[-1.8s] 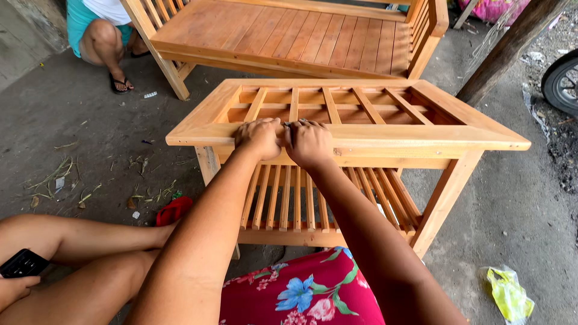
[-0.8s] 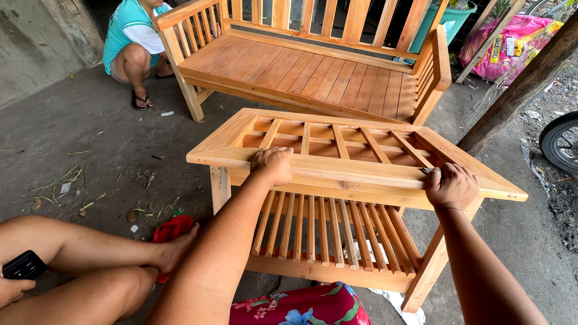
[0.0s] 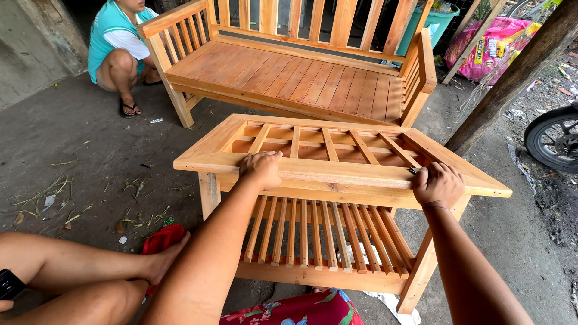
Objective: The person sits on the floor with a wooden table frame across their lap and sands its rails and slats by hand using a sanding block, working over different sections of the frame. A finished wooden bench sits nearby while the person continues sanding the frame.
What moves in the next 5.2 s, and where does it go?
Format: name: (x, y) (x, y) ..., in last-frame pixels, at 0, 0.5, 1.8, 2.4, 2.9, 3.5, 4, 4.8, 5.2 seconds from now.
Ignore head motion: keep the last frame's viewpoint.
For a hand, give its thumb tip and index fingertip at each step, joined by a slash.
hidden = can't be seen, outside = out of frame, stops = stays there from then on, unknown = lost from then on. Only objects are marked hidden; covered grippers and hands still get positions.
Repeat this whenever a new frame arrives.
small gray sanding block: (419, 172) (321, 162) (443, 177) (301, 166) (463, 185) (325, 174) (409, 180) (449, 183) (311, 172)
left hand: (270, 174)/(278, 153) (273, 172)/(281, 151) (272, 173)/(278, 153) (272, 178)/(276, 158) (275, 182)/(280, 164) (274, 183)/(279, 167) (273, 182)/(278, 165) (273, 180)/(278, 167) (273, 178)/(278, 162)
right hand: (425, 168)/(426, 176) (316, 164)/(317, 156) (432, 171)/(436, 184) (293, 169)/(295, 161) (456, 187)/(454, 184) (318, 177)/(321, 168) (394, 185)/(407, 182) (433, 182)/(434, 178) (307, 173)/(305, 179)

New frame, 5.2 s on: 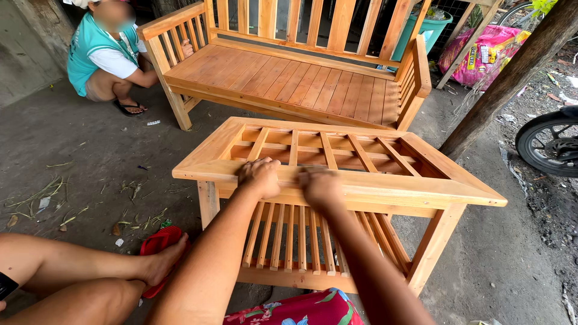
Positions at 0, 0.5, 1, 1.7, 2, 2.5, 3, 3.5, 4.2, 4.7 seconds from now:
wooden slatted table frame: (325, 163) (323, 164) (324, 164) (325, 165) (324, 164) (326, 164) (327, 163) (328, 167) (330, 202) (330, 218)
small gray sanding block: (309, 174) (450, 187) (293, 172) (431, 186) (298, 174) (433, 186) (305, 173) (409, 186) (307, 238) (293, 263)
left hand: (272, 180)/(276, 164) (267, 182)/(273, 165) (269, 184)/(274, 166) (270, 184)/(275, 171) (272, 183)/(274, 169) (270, 183)/(276, 169) (273, 180)/(277, 166) (271, 189)/(276, 173) (281, 259)/(270, 228) (272, 291)/(270, 255)
right hand: (305, 175)/(304, 181) (443, 181)/(444, 181) (287, 176)/(291, 171) (419, 192)/(425, 181) (292, 179)/(292, 171) (426, 188)/(431, 189) (300, 179)/(298, 174) (408, 190)/(409, 180) (297, 250)/(302, 228) (281, 287)/(281, 258)

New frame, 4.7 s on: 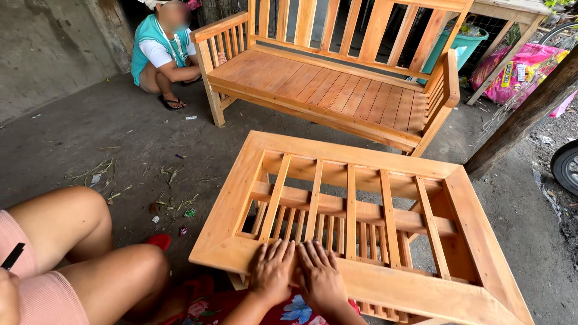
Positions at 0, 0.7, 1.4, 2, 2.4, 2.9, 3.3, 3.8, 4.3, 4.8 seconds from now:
small gray sanding block: (312, 250) (314, 229) (319, 186) (324, 174) (321, 173) (321, 174) (321, 173) (324, 250) (322, 170) (321, 250)
left hand: (290, 275)/(291, 241) (276, 247)/(264, 216) (275, 237)/(265, 209) (286, 218)/(277, 189) (285, 217)/(277, 187) (286, 217)/(278, 187) (282, 215)/(277, 187) (279, 215)/(275, 187) (279, 217)/(276, 189) (276, 212)/(275, 186)
right hand: (299, 270)/(301, 244) (305, 246)/(306, 226) (312, 194)/(315, 176) (316, 183)/(316, 175) (319, 180)/(318, 174) (317, 178)/(314, 168) (322, 181)/(314, 170) (315, 262)/(300, 250) (319, 175)/(311, 166) (317, 272)/(300, 255)

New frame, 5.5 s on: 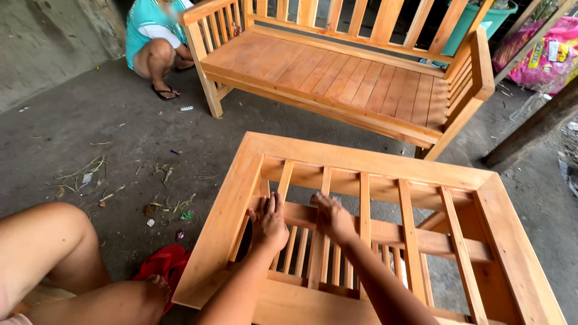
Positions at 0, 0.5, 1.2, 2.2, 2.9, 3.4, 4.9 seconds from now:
small gray sanding block: (324, 201) (323, 237) (323, 221) (325, 186) (312, 259) (312, 270) (289, 175)
left hand: (279, 225)/(276, 193) (280, 221)/(275, 192) (278, 222)/(276, 192) (278, 225)/(276, 194) (283, 225)/(274, 199) (268, 253)/(260, 259) (251, 213)/(232, 190)
right hand: (318, 207)/(312, 196) (319, 249)/(305, 247) (320, 232)/(312, 213) (321, 189)/(314, 182) (310, 268)/(303, 259) (315, 272)/(309, 265) (286, 180)/(280, 173)

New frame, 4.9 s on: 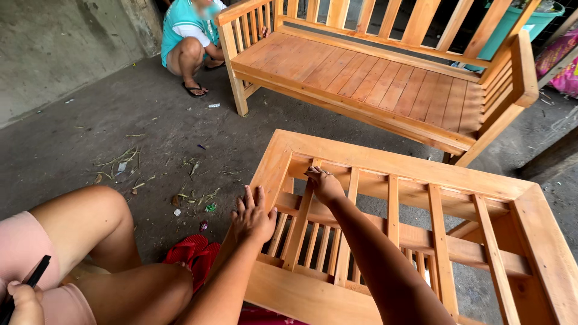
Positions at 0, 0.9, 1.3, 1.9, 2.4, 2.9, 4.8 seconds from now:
small gray sanding block: (313, 173) (319, 165) (308, 241) (313, 181) (297, 261) (267, 226) (263, 213)
left hand: (274, 208)/(257, 185) (278, 197)/(259, 176) (278, 197)/(258, 176) (277, 197)/(258, 177) (270, 206)/(260, 186) (241, 234)/(241, 215) (249, 234)/(243, 214)
right hand: (310, 179)/(304, 171) (312, 169)/(306, 161) (309, 253)/(286, 235) (306, 191)/(300, 178) (294, 276)/(281, 267) (269, 241)/(248, 222) (272, 231)/(254, 208)

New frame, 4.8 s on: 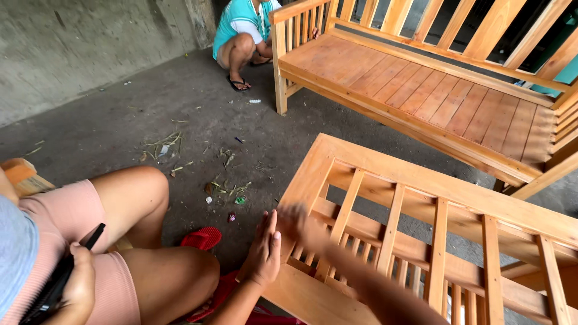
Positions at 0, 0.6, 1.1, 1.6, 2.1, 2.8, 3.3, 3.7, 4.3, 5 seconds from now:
small gray sanding block: (291, 213) (325, 148) (285, 257) (375, 241) (405, 233) (413, 237) (420, 197) (409, 313) (465, 301) (464, 266)
left hand: (276, 232)/(272, 211) (272, 238)/(269, 219) (273, 230)/(265, 207) (309, 245)/(300, 215) (327, 229)/(325, 205) (322, 222)/(325, 201) stops
right hand: (297, 232)/(282, 207) (318, 150)/(306, 138) (279, 282)/(264, 273) (380, 255)/(359, 236) (401, 249)/(389, 229) (422, 256)/(406, 228) (417, 199)/(406, 189) outside/(390, 308) (464, 317)/(459, 293) (458, 272)/(457, 257)

